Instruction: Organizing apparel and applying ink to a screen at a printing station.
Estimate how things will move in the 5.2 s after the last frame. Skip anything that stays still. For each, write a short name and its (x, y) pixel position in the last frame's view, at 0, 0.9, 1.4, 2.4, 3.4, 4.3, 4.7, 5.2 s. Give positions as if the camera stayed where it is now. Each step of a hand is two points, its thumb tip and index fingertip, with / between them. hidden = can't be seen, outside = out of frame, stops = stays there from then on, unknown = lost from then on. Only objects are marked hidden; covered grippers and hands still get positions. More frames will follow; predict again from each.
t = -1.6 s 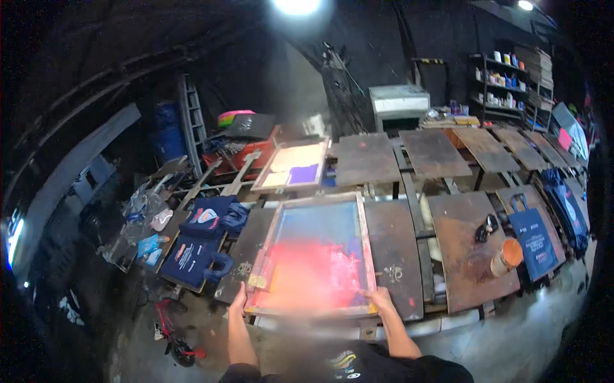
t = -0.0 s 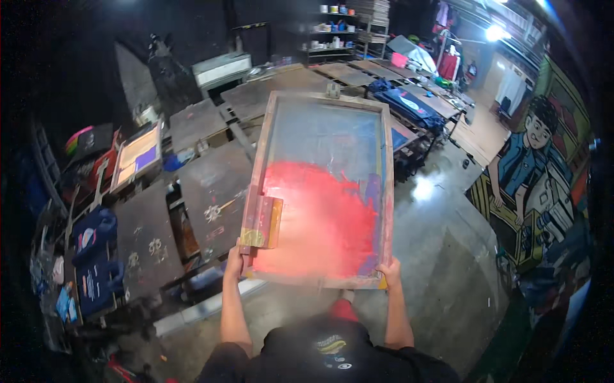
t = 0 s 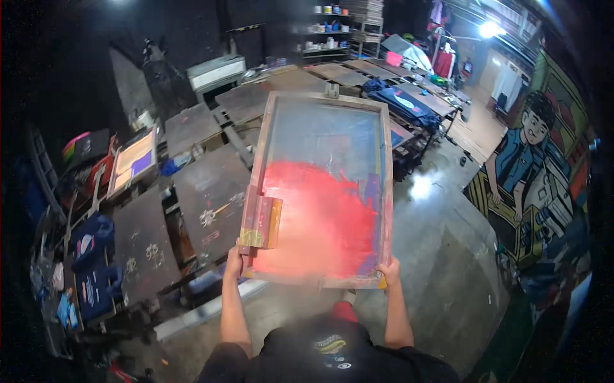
wooden screen-printing frame with red and blue mesh: (321, 187) (417, 167) (400, 133) (364, 122) (359, 125) stops
wooden squeegee: (263, 222) (368, 180) (361, 157) (343, 151) (339, 152) (352, 154) (349, 160) (355, 155)
left hand: (238, 239)/(252, 242) (352, 186)/(357, 194) (349, 162)/(356, 170) (343, 160)/(350, 164) (343, 162)/(345, 169) (350, 162)/(352, 168) (347, 170)/(345, 174) (352, 166)/(353, 170)
right hand: (377, 265)/(378, 255) (447, 234)/(446, 229) (444, 175)/(442, 173) (411, 135)/(408, 134) (404, 134)/(400, 134) (405, 134)/(401, 135) (403, 138)/(400, 137) (403, 133)/(403, 127)

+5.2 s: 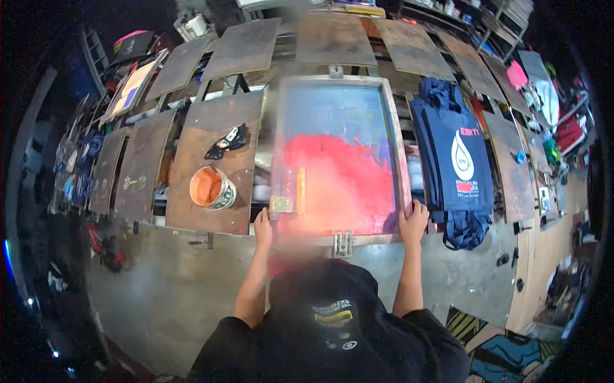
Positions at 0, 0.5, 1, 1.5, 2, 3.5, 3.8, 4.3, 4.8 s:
wooden squeegee: (292, 191) (284, 191) (299, 198) (309, 191) (310, 194) hidden hidden hidden hidden
tub of orange ink: (212, 189) (212, 189) (212, 189) (212, 189) (212, 189) (238, 200) (256, 201) (269, 185) (276, 171)
ink-coated stirring stick: hidden hidden (218, 175) (218, 175) (218, 175) (261, 198) (282, 200) (298, 188) (304, 179)
left hand: (262, 209)/(270, 210) (282, 208)/(269, 203) (299, 232)/(291, 216) (253, 222)/(248, 219) (207, 205)/(201, 201) (245, 209)/(213, 194) (262, 211)/(225, 198) (269, 191)/(233, 183) (278, 182)/(242, 167)
right hand: (403, 210)/(414, 199) (321, 193)/(327, 182) (287, 206)/(302, 193) (290, 199)/(305, 194) (291, 195)/(308, 189) (263, 209)/(262, 200) (288, 209)/(285, 199) (312, 202)/(313, 195) (318, 187)/(320, 181)

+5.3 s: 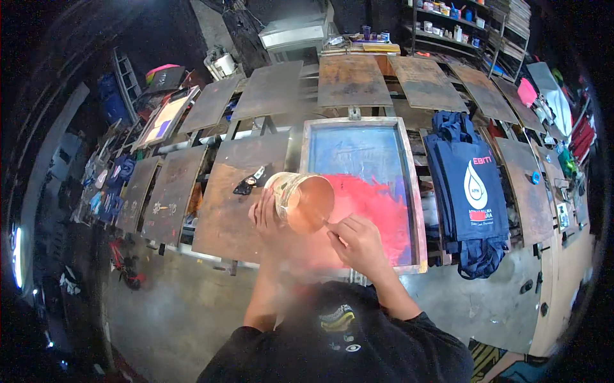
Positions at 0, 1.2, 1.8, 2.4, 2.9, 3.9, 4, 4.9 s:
tub of orange ink: (301, 201) (312, 208) (311, 213) (310, 211) (311, 211) (315, 207) (316, 207) (320, 207)
ink-coated stirring stick: (320, 219) (330, 207) (325, 230) (326, 223) (330, 214) (338, 215) (333, 228) (336, 204)
left hand: (293, 210)/(270, 195) (309, 221)/(284, 196) (308, 224)/(285, 201) (303, 219)/(284, 198) (306, 221)/(285, 199) (313, 221)/(289, 196) (314, 221)/(290, 194) (318, 220)/(296, 192)
right hand: (333, 233)/(330, 228) (339, 209)/(341, 208) (331, 236)/(335, 233) (336, 226)/(341, 227) (337, 216)/(342, 217) (345, 220)/(349, 219) (340, 234)/(343, 231) (341, 210)/(347, 210)

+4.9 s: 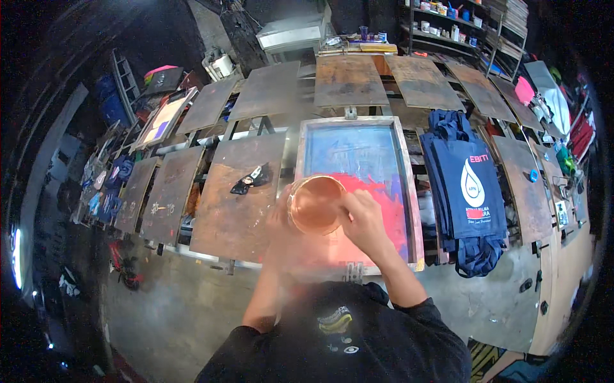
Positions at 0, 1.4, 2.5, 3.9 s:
tub of orange ink: (316, 205) (315, 202) (313, 200) (268, 193)
ink-coated stirring stick: (331, 202) (313, 218) (330, 206) (291, 195)
left hand: (314, 219)/(291, 190) (316, 225)/(292, 196) (306, 210)/(285, 185) (282, 213)/(253, 197)
right hand: (335, 208)/(341, 208) (329, 229)/(325, 223) (339, 215)/(341, 210) (326, 205)/(333, 202)

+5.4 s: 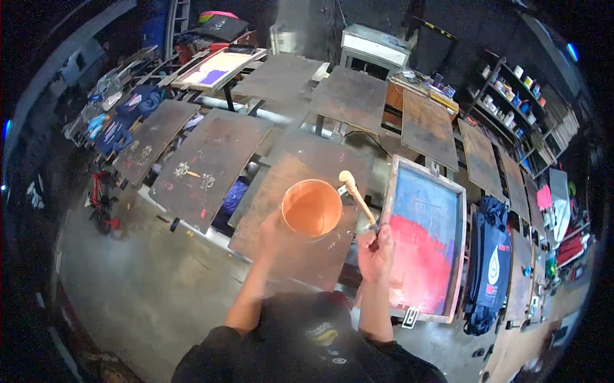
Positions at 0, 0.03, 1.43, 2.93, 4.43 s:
wooden squeegee: hidden hidden (391, 264) (396, 261) (404, 254)
tub of orange ink: (311, 209) (309, 209) (313, 223) (321, 228) (321, 228)
ink-coated stirring stick: (360, 201) (357, 201) (355, 220) (467, 270) (429, 276)
left hand: (304, 235)/(286, 206) (303, 235)/(286, 207) (307, 242)/(291, 217) (371, 253)/(370, 243) (370, 228)/(380, 234)
right hand: (385, 231)/(381, 232) (383, 230)/(378, 231) (372, 257)/(372, 255) (454, 300)/(449, 295) (440, 299)/(433, 296)

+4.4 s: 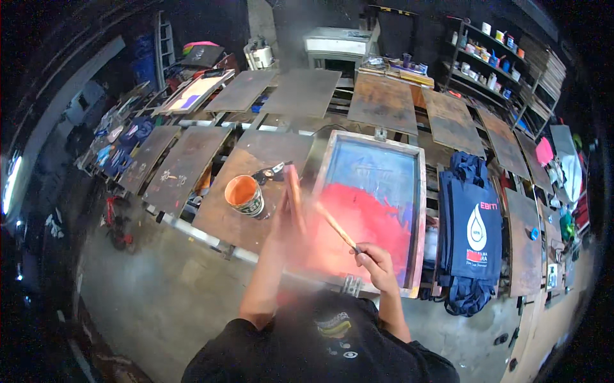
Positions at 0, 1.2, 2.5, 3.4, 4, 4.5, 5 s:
wooden squeegee: (295, 201) (297, 200) (303, 201) (319, 209) (317, 208) (298, 219) (235, 205)
ink-coated stirring stick: (338, 228) (321, 228) (331, 237) (350, 204) (351, 195) (328, 196) (277, 178)
left hand: (284, 190)/(287, 191) (303, 198)/(309, 201) (299, 193)/(312, 204) (318, 202)/(328, 214) (312, 194)/(322, 212) (297, 207)/(309, 218) (235, 198)/(250, 195)
right hand: (359, 255)/(352, 252) (353, 253)/(343, 253) (365, 253)/(359, 249) (379, 227)/(377, 220) (380, 220)/(378, 212) (358, 220)/(355, 213) (301, 200)/(297, 198)

